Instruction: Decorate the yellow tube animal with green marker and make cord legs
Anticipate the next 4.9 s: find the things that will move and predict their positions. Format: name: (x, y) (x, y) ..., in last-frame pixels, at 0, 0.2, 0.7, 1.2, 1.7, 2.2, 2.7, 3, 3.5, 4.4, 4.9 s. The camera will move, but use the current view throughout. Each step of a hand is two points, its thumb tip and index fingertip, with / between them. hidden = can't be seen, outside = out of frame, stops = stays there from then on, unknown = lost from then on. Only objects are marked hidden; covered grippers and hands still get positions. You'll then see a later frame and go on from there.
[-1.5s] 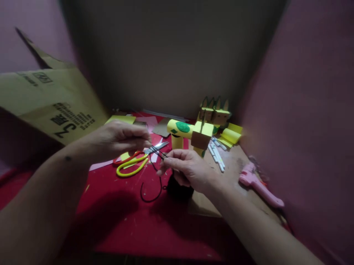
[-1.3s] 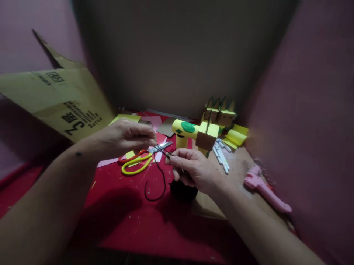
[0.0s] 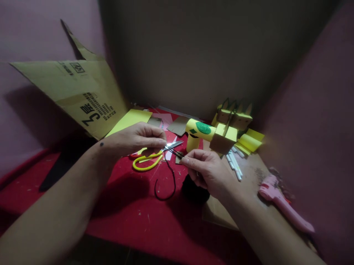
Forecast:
black cord strand: (174, 152) (175, 152) (174, 151) (174, 149) (176, 150) (174, 154) (178, 157) (176, 149) (171, 143) (180, 159) (181, 156)
left hand: (169, 146)/(158, 153) (168, 150)/(161, 152) (168, 143)/(162, 151) (170, 142)/(163, 151) (171, 144)/(164, 152) (173, 143)/(166, 150) (177, 156)/(174, 157) (172, 144)/(167, 146) (164, 135)/(157, 137) (182, 152)/(178, 153) (180, 157)/(176, 159)
right hand: (180, 158)/(187, 166) (182, 156)/(186, 166) (179, 158)/(184, 166) (181, 153)/(186, 162) (184, 153)/(189, 162) (182, 155)/(188, 163) (180, 157)/(186, 165) (181, 156)/(186, 164) (183, 157)/(190, 163) (181, 155)/(188, 162) (186, 155)/(186, 154)

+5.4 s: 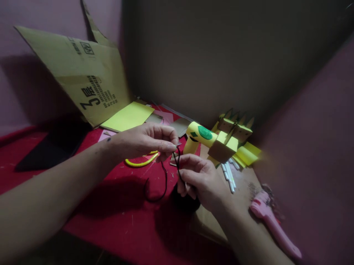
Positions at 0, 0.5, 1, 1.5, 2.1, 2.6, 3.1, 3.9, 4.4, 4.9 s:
black cord strand: (178, 158) (178, 153) (177, 152) (180, 147) (182, 148) (182, 150) (182, 148) (166, 110) (161, 98) (151, 75)
ball of black yarn: (185, 197) (185, 197) (185, 197) (185, 197) (185, 197) (185, 197) (185, 197) (189, 177) (189, 174) (191, 181)
left hand: (180, 152)/(174, 151) (174, 151)/(166, 152) (175, 147)/(169, 146) (173, 138)/(175, 134) (173, 142)/(176, 140) (171, 148)/(177, 150) (172, 143)/(172, 146) (154, 86)/(157, 91) unknown
right hand: (177, 172)/(172, 165) (188, 158)/(191, 167) (183, 160)/(187, 167) (188, 154)/(193, 163) (190, 152)/(194, 157) (192, 151)/(195, 158) (191, 152)/(195, 158) (178, 179)/(177, 165) (182, 179)/(180, 164) (196, 169)/(190, 154)

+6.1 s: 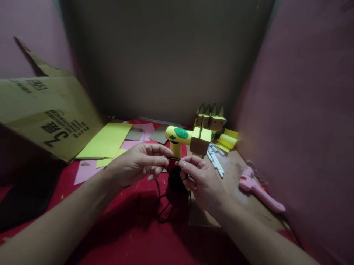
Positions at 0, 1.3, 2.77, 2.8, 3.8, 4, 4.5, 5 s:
left hand: (170, 161)/(172, 155) (170, 151)/(164, 153) (161, 143)/(155, 144) (161, 143)/(155, 144) (164, 143)/(156, 143) (163, 142)/(156, 142) (164, 144)/(157, 146) (163, 145)/(157, 146)
right hand: (178, 161)/(181, 166) (175, 170)/(178, 164) (183, 170)/(180, 169) (183, 170)/(180, 169) (187, 169)/(183, 166) (187, 168)/(185, 167) (188, 171)/(181, 167) (192, 172)/(191, 168)

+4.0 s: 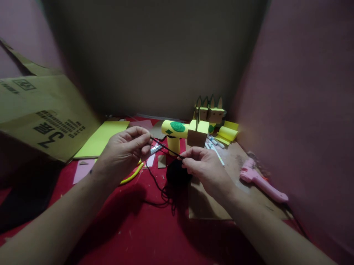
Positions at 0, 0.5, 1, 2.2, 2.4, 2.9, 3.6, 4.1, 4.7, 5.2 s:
black cord strand: (166, 148) (167, 149) (168, 149) (172, 162) (171, 165) (166, 159) (162, 157) (158, 159) (154, 168) (154, 200)
left hand: (156, 137)/(149, 137) (157, 139)/(150, 141) (156, 139)/(150, 141) (164, 154)/(166, 163) (164, 161)/(170, 175) (149, 157)/(141, 162) (135, 152)/(138, 155) (133, 149)/(130, 152) (132, 155)/(129, 149) (151, 184)/(155, 176)
right hand: (183, 163)/(181, 162) (184, 165)/(177, 162) (187, 166)/(187, 162) (183, 158)/(185, 164) (181, 159)/(183, 165) (188, 164)/(193, 169) (182, 161)/(189, 167) (181, 167)/(188, 177) (177, 177)/(185, 187) (172, 189)/(181, 201)

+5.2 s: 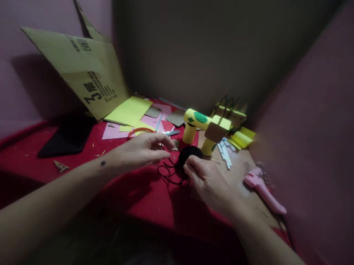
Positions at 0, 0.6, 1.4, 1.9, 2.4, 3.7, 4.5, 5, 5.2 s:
black cord strand: (169, 169) (181, 157) (196, 153) (202, 151) (200, 141) (191, 147) (189, 142) (181, 131) (181, 136)
left hand: (170, 155)/(174, 150) (180, 156)/(177, 163) (196, 142)/(199, 147) (206, 134)/(209, 140) (199, 130)/(198, 127) (193, 140)/(194, 136) (190, 136)/(191, 129) (171, 115)/(173, 109) (175, 120)/(176, 114)
right hand: (185, 165)/(191, 177) (190, 159)/(197, 172) (196, 155)/(190, 159) (201, 156)/(202, 161) (197, 154)/(195, 159) (192, 152)/(193, 160) (189, 153)/(189, 159) stops

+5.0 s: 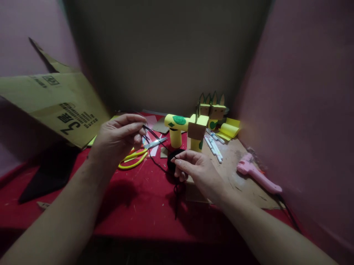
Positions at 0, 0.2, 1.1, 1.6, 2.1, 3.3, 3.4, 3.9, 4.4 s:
black cord strand: (158, 140) (159, 144) (176, 161) (176, 164) (175, 167) (176, 150) (175, 150) (176, 150) (179, 151)
left hand: (144, 127)/(144, 121) (150, 130)/(150, 124) (166, 149)/(170, 147) (173, 160)/(181, 160) (172, 162)/(175, 169) (172, 150)/(172, 148) (173, 150)/(173, 148) (172, 150)/(172, 148) (173, 155)/(173, 152)
right hand: (173, 160)/(173, 164) (173, 160)/(173, 165) (178, 149)/(173, 148) (176, 149)/(172, 147) (175, 152)/(173, 143) (183, 152)/(181, 152) (184, 151)/(180, 150) (180, 151)/(184, 151) (179, 152)/(185, 152)

